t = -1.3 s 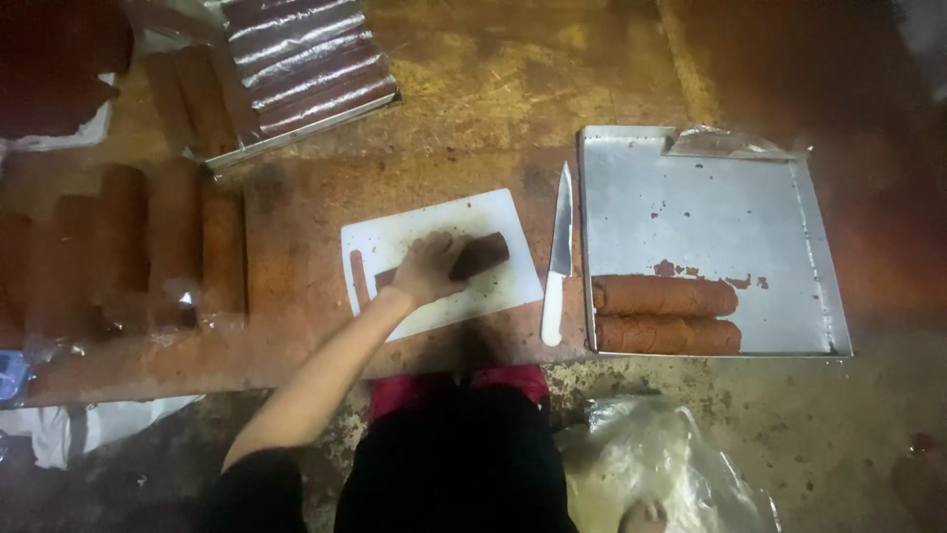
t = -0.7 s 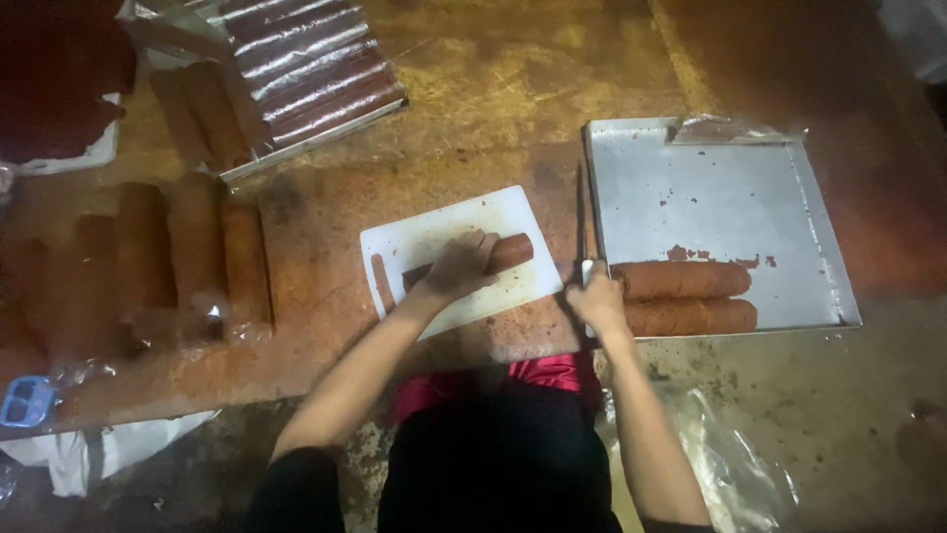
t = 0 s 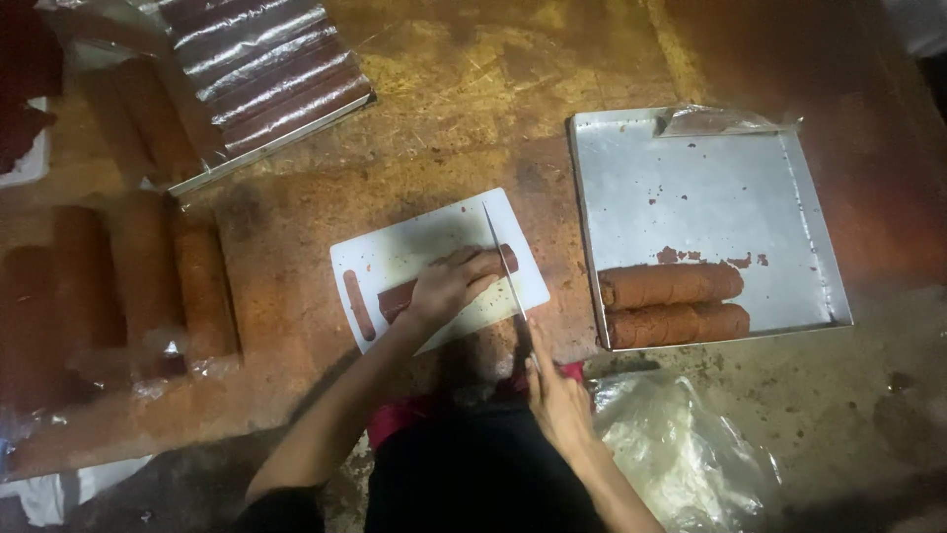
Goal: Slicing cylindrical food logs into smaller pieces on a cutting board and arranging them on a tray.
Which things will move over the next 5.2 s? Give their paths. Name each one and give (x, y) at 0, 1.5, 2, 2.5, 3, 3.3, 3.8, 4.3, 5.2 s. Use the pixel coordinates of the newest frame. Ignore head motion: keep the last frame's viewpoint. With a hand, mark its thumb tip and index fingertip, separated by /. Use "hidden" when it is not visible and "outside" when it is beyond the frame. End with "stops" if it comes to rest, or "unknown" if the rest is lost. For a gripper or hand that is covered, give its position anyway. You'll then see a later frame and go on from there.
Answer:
white-handled kitchen knife: (512, 289) (503, 302) (499, 313) (496, 316) (460, 243) (489, 330) (494, 335) (448, 263) (485, 358)
left hand: (495, 280)/(501, 259) (483, 281)/(481, 264) (481, 280)/(475, 263) (466, 288)/(468, 266) (472, 286)/(469, 265) (467, 281)/(466, 265) (455, 294)/(452, 272) (458, 290)/(454, 267) (442, 303)/(439, 279)
right hand: (529, 369)/(534, 324) (527, 384)/(523, 335) (517, 389)/(516, 342) (523, 404)/(523, 354) (475, 309)/(472, 265) (506, 403)/(506, 353) (521, 424)/(519, 367) (466, 332)/(459, 280) (514, 439)/(509, 380)

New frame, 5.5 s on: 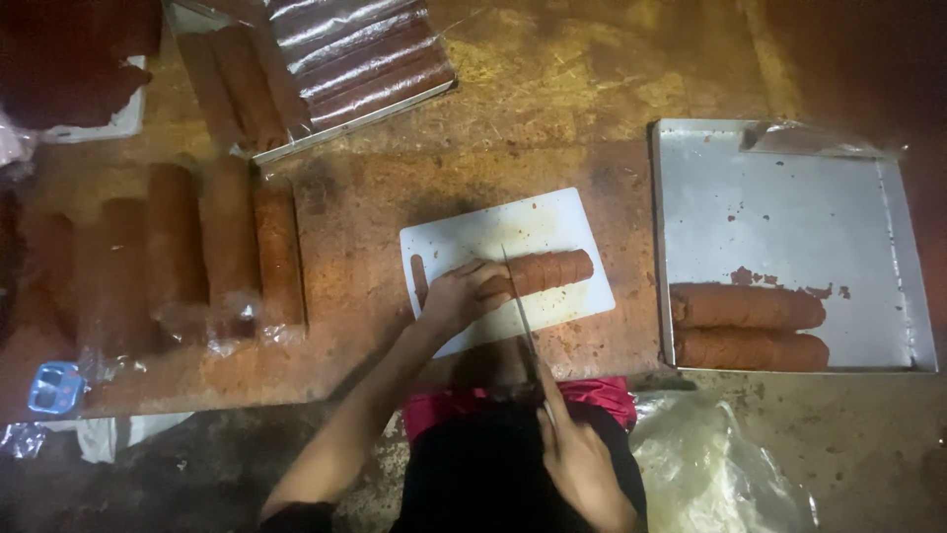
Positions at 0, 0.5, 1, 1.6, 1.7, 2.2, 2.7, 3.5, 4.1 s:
white-handled kitchen knife: (528, 330) (527, 349) (524, 347) (489, 277) (510, 339) (515, 349) (470, 269) (509, 353) (454, 275)
left hand: (504, 297)/(505, 275) (502, 294)/(502, 273) (488, 305)/(489, 277) (495, 304)/(490, 273) (490, 300)/(487, 278) (479, 311)/(479, 284) (479, 306)/(479, 285) (469, 315)/(466, 290) (458, 312)/(467, 292)
right hand: (540, 411)/(545, 358) (539, 428)/(542, 377) (549, 437)/(550, 382) (503, 354)/(504, 306) (521, 412)/(525, 365) (543, 436)/(541, 381) (483, 330)/(478, 283) (540, 442)/(536, 382) (472, 333)/(463, 285)

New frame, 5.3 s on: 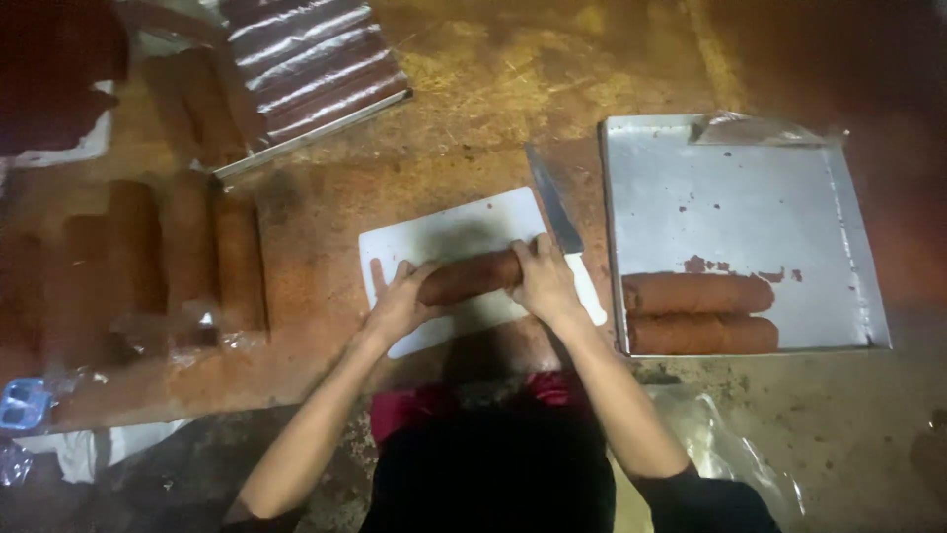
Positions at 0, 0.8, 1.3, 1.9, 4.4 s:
brown cake roll: (471, 277) (699, 263) (689, 261) stops
brown cake roll: (761, 133) (761, 133) (758, 140) (619, 223) (455, 271)
left hand: (452, 312)/(452, 264) (683, 269)/(678, 238) (557, 284)/(563, 260) (548, 265)/(545, 250) (483, 266)/(488, 244)
right hand: (516, 294)/(517, 244) (746, 253)/(744, 253) (771, 158)/(780, 116) (607, 253)/(590, 247) unknown

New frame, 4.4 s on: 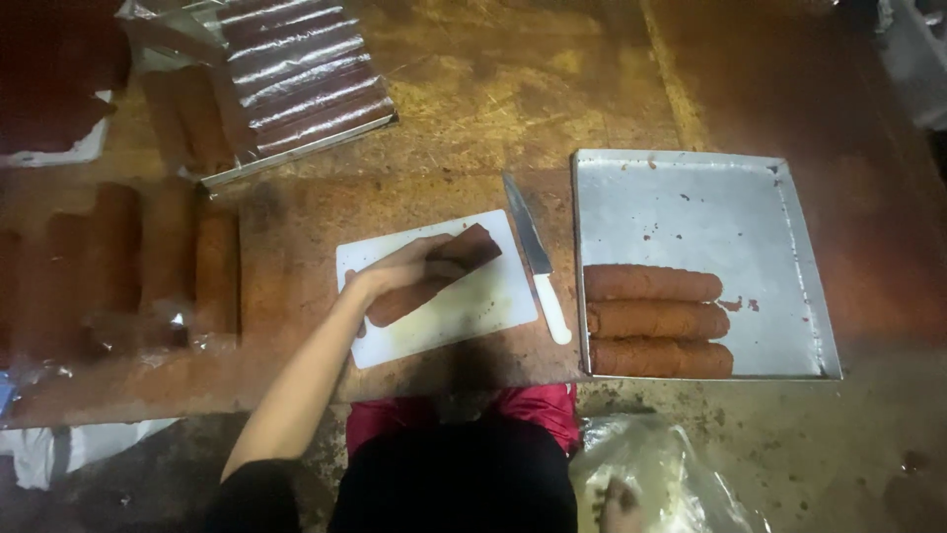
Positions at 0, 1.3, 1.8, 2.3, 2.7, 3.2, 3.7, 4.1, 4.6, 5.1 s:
white-handled kitchen knife: (537, 261) (542, 286) (513, 301) (504, 307) (499, 287) (494, 281) (500, 323) (508, 335) (496, 321) (493, 308)
left hand: (462, 270)/(468, 251) (478, 298)/(471, 253) (489, 283)/(490, 258) (486, 282)/(488, 262) (484, 280)/(486, 263) (487, 281)/(487, 261) (488, 281)/(483, 258) (472, 284)/(480, 261) stops

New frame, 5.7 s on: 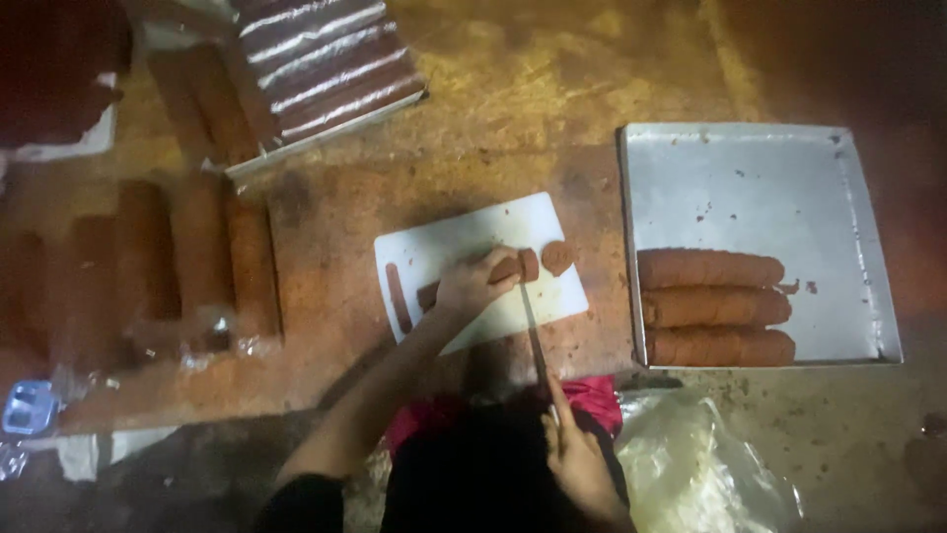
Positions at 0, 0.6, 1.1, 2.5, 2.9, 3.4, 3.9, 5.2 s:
white-handled kitchen knife: (534, 341) (533, 333) (499, 236) (532, 350) (521, 335) (512, 316) (491, 273) (491, 273)
left hand: (514, 283)/(510, 260) (505, 292)/(507, 261) (505, 283)/(506, 256) (486, 293)/(494, 264) (489, 291)/(491, 273) (487, 290)/(493, 275) (484, 290)/(487, 272) (486, 286)/(485, 268)
right hand: (546, 424)/(550, 374) (553, 426)/(555, 369) (509, 314)/(511, 261) (561, 440)/(556, 379) (543, 425)/(541, 366) (523, 395)/(528, 347) (502, 371)/(509, 311) (499, 354)/(506, 309)

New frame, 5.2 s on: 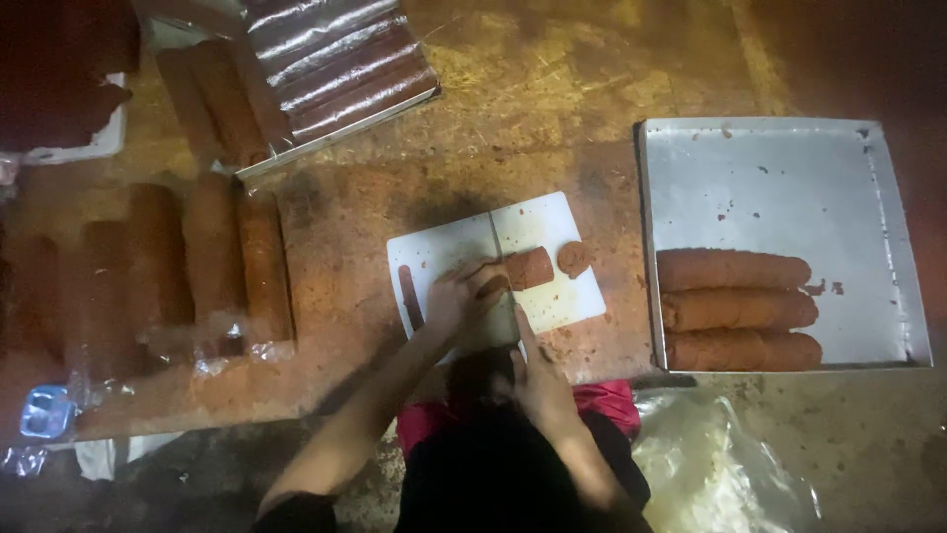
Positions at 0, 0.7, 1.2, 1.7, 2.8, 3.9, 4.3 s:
white-handled kitchen knife: (505, 274) (537, 364) (547, 366) (534, 356) (494, 269) (489, 268) (489, 276)
left hand: (500, 286)/(498, 268) (484, 298)/(486, 270) stops
right hand: (513, 356)/(520, 310) (563, 458)/(560, 396) (577, 458)/(573, 395) (568, 455)/(565, 385) (506, 340)/(505, 290) (510, 349)/(506, 292) (513, 357)/(507, 303)

